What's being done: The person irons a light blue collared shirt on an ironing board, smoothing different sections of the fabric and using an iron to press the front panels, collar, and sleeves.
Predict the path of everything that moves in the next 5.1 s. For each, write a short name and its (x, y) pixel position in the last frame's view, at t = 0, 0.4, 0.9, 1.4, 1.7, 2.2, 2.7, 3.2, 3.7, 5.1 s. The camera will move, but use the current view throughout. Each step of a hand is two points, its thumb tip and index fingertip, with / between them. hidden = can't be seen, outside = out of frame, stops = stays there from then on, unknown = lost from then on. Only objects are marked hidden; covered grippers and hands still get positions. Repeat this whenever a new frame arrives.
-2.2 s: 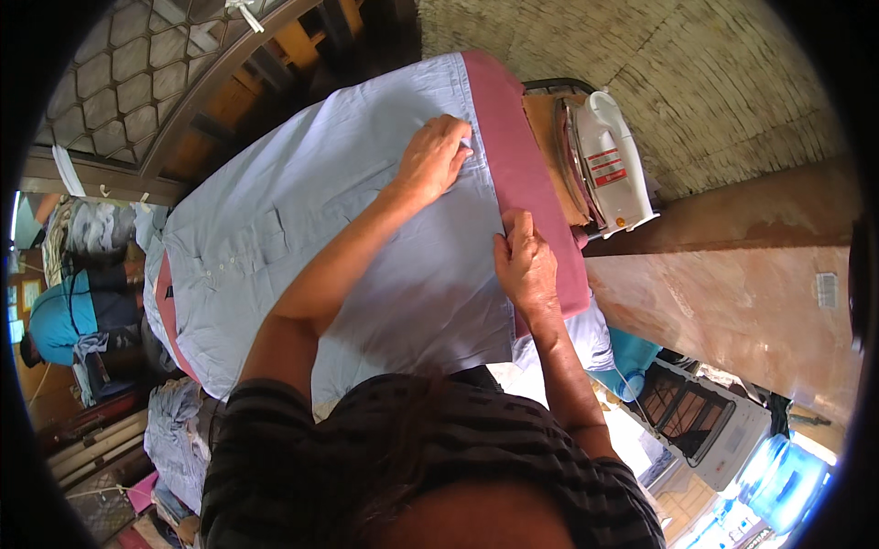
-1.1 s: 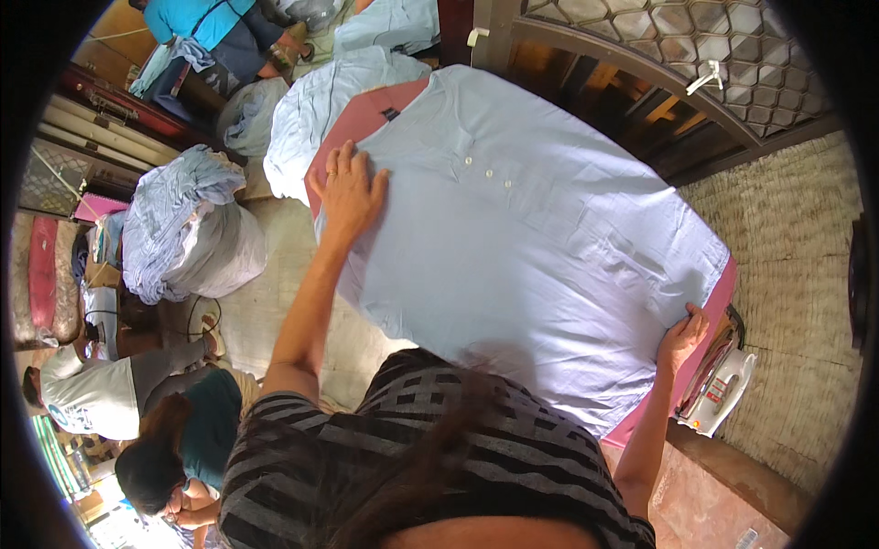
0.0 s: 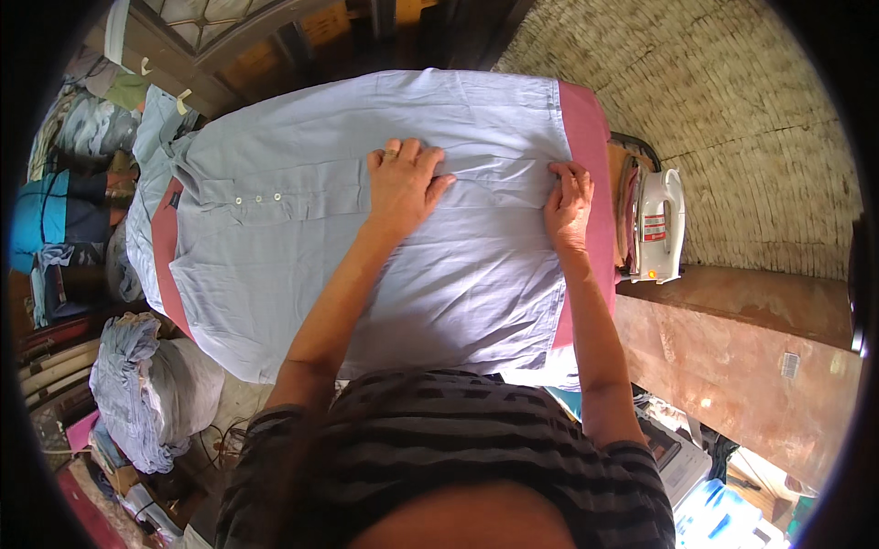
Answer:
light blue collared shirt: (374, 226) (380, 221) (392, 222) (380, 219) (380, 219) (380, 219) (380, 219) (380, 219) (380, 219) (371, 226)
white clothes iron: (655, 225) (655, 225) (655, 225) (655, 225) (653, 224) (625, 249) (583, 187) (573, 190) (565, 193) (518, 170)
left hand: (447, 173)/(436, 159) (447, 162)/(439, 152) (532, 204)/(536, 164) (526, 200)/(525, 159) unknown
right hand: (562, 185)/(553, 166) (558, 190)/(554, 166) (560, 200)/(568, 158) (658, 204)/(679, 185) (666, 193)/(670, 198) (644, 216)/(646, 219) (581, 155)/(597, 153) (568, 160)/(584, 154) (558, 174)/(568, 162) (536, 176)/(541, 154)

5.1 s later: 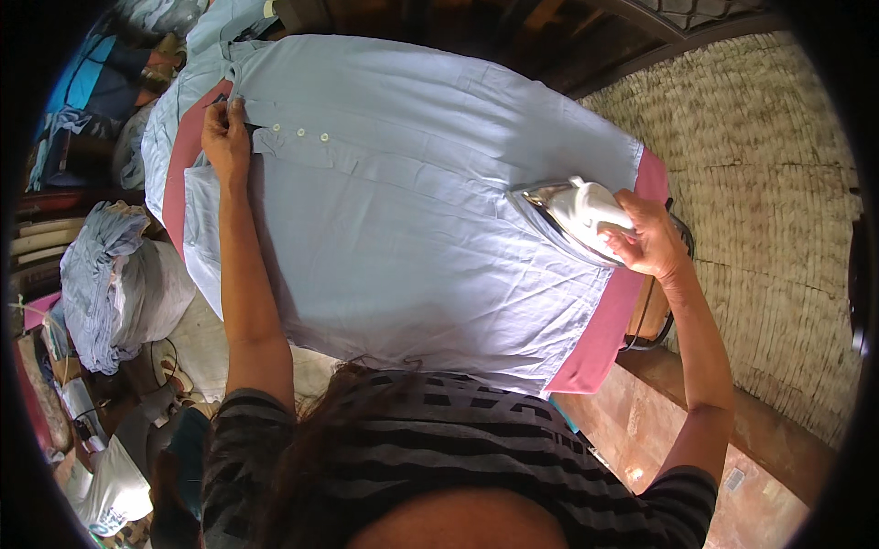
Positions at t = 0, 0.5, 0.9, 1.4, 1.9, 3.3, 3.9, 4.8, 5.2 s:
white clothes iron: (584, 220) (534, 189) (457, 137) (560, 175) (584, 201) (553, 210) (541, 197) (516, 202) (497, 219)
left hand: (237, 100)/(237, 108) (234, 99)/(235, 105) (237, 99)/(235, 102) (236, 96)/(232, 98) (233, 99)/(232, 103) (416, 138)/(409, 123) (415, 132)/(404, 133) (412, 124)/(405, 119) (408, 138)/(407, 124)
right hand: (600, 233)/(612, 214) (541, 193)/(552, 167) (445, 130)/(469, 112) (559, 173)/(565, 157) (595, 205)/(605, 185) (561, 214)/(570, 195) (541, 196)/(552, 175) (511, 159)/(536, 168) (508, 170)/(510, 192)

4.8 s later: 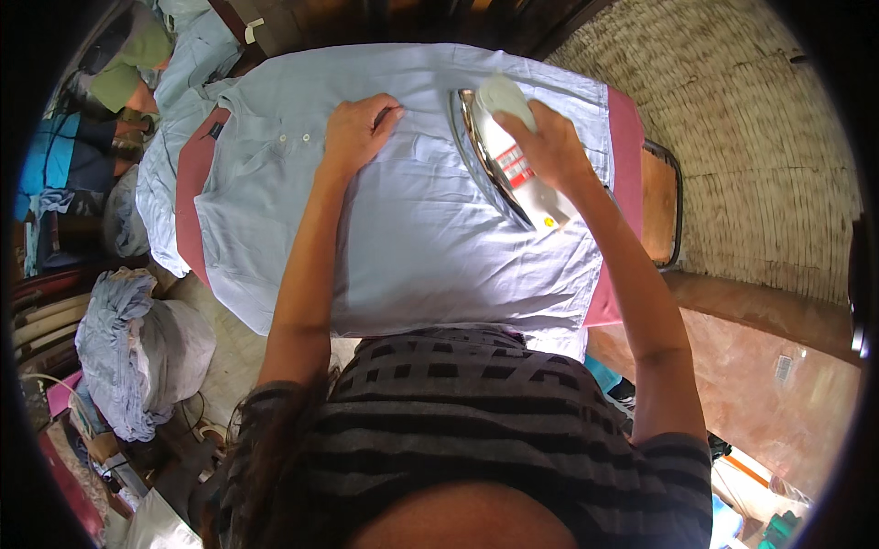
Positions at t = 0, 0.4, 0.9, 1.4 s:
white clothes iron: (511, 154) (500, 171) (483, 152) (497, 188)
left hand: (402, 111)/(395, 109) (402, 124)/(398, 112) (408, 155)/(407, 153) (409, 155)/(417, 147)
right hand: (498, 116)/(520, 122) (498, 125)/(505, 146) (477, 93)/(480, 110) (526, 143)/(515, 159)

